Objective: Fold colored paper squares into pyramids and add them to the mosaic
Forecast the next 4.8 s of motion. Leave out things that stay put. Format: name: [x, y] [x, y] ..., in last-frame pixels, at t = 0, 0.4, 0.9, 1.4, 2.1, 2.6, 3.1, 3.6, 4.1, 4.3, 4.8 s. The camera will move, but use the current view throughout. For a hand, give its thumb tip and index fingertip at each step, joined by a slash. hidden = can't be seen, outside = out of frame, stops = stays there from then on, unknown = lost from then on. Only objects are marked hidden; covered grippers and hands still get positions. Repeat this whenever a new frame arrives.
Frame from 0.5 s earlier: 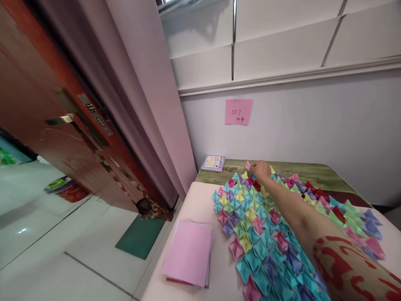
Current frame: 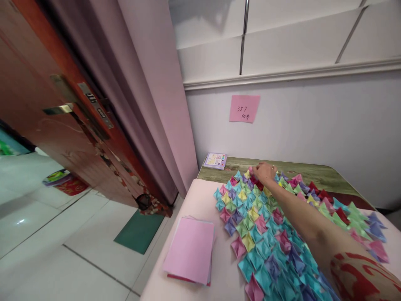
pink origami paper sheet: [190, 248] [190, 248] [190, 248] [190, 248] [192, 242] [189, 236] [191, 239] [179, 233] outside outside outside
right hand: [253, 166]/[256, 165] [320, 203]/[309, 202] outside outside outside outside outside outside outside outside outside

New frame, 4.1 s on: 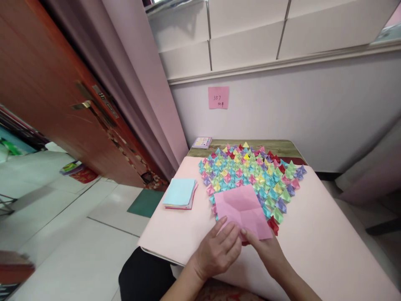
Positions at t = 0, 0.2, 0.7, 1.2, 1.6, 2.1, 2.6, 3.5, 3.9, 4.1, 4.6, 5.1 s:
pink origami paper sheet: [242, 212] [245, 212] [227, 211] [234, 216] [236, 214] [227, 243] [220, 270] [229, 228] [231, 244] [232, 242] [229, 252] [221, 239]
left hand: [234, 248]/[247, 246] [236, 240]/[231, 215] [221, 210]/[220, 202] [224, 213]/[223, 208] [211, 216]/[227, 214] [217, 232]/[218, 234] [224, 266]/[225, 260] [228, 228]/[227, 224] [230, 247]/[229, 240] [232, 251]/[231, 238] [231, 254]/[228, 240] [226, 246]/[229, 239]
right hand: [242, 229]/[239, 223] [247, 216]/[246, 220] [244, 216]/[242, 207] [255, 220]/[249, 209] [249, 221]/[249, 222] [235, 240]/[237, 245] [230, 266]/[231, 270] [256, 238]/[251, 214] [250, 257]/[243, 254] [251, 260]/[247, 255] [246, 262]/[239, 257] [241, 253]/[241, 249]

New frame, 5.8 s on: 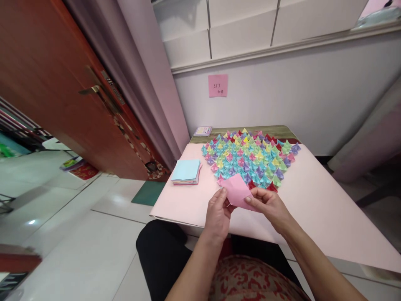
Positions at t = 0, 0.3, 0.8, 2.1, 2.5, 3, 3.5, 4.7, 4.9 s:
pink origami paper sheet: [237, 191] [239, 195] [239, 191] [238, 194] [238, 192] [241, 193] [246, 199] [235, 192] [235, 193]
left hand: [228, 189]/[233, 189] [233, 191]/[232, 190] [238, 195]/[239, 193] [241, 198]/[241, 200] [236, 197]/[236, 195] [241, 206]/[239, 193] [243, 205]/[243, 209] [236, 196]/[238, 195] [239, 197]/[239, 193]
right hand: [245, 198]/[246, 200] [243, 201]/[244, 202] [245, 201]/[250, 183] [242, 203]/[246, 200] [241, 204]/[241, 205] [244, 202]/[248, 206] [243, 200]/[242, 194] [241, 193]/[237, 183] [242, 193]/[238, 183]

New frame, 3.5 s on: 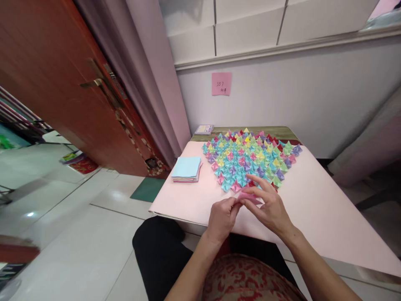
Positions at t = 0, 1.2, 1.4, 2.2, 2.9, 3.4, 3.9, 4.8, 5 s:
pink origami paper sheet: [247, 197] [236, 190] [236, 192] [234, 191] [236, 189] [228, 163] [228, 151] [231, 157] [230, 159]
left hand: [244, 203]/[243, 208] [237, 194]/[239, 193] [240, 196]/[240, 192] [234, 193]/[235, 192] [235, 194]/[234, 184] [228, 157]/[226, 161] [234, 153]/[228, 159] [227, 163]/[230, 162] [230, 163]/[233, 163]
right hand: [244, 198]/[242, 193] [242, 191]/[238, 181] [243, 191]/[239, 181] [242, 197]/[241, 189] [241, 193]/[239, 186] [233, 159]/[232, 161] [236, 152]/[232, 146] [232, 159]/[232, 160] [232, 162]/[231, 164]

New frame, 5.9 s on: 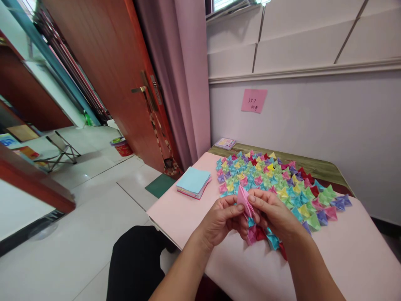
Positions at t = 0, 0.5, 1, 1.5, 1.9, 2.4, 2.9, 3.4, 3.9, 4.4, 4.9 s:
pink origami paper sheet: [244, 202] [238, 200] [231, 191] [237, 192] [237, 194] [235, 195] [235, 193] [228, 192] [238, 200] [237, 199] [232, 193]
left hand: [245, 207]/[248, 210] [240, 202]/[235, 203] [236, 195]/[233, 199] [233, 194]/[236, 201] [238, 200]/[230, 183] [236, 197]/[236, 198] [242, 198]/[237, 201] [236, 195]/[233, 199] [243, 206]/[242, 191] [238, 196]/[235, 193] [238, 197]/[235, 200]
right hand: [247, 197]/[250, 208] [241, 199]/[244, 206] [236, 196]/[234, 195] [237, 198]/[238, 192] [238, 200]/[236, 189] [241, 195]/[237, 197] [242, 193]/[240, 186] [242, 195]/[235, 192] [240, 198]/[241, 203] [240, 197]/[241, 199] [240, 198]/[235, 198]

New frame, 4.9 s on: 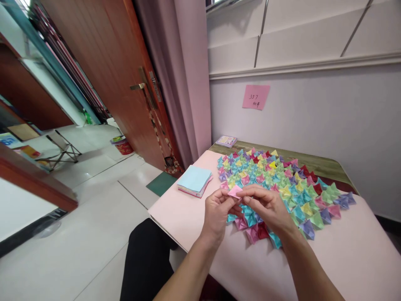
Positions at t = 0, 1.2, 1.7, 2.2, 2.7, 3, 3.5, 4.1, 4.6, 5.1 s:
pink origami paper sheet: [235, 192] [239, 195] [240, 200] [235, 195] [237, 195] [235, 196] [240, 198] [229, 201] [233, 200] [229, 202]
left hand: [241, 196]/[237, 199] [243, 201]/[237, 194] [239, 202]/[239, 209] [244, 199]/[241, 194] [246, 200]/[237, 191] [241, 197]/[233, 191] [235, 194]/[234, 191] [223, 193]/[225, 189] [234, 194]/[229, 191] [227, 195]/[224, 192]
right hand: [243, 197]/[238, 197] [244, 196]/[238, 194] [241, 201]/[238, 200] [248, 189]/[240, 191] [243, 197]/[243, 198] [245, 196]/[243, 200] [252, 194]/[247, 194] [245, 204]/[236, 207] [241, 200]/[237, 204] [238, 205]/[236, 210]

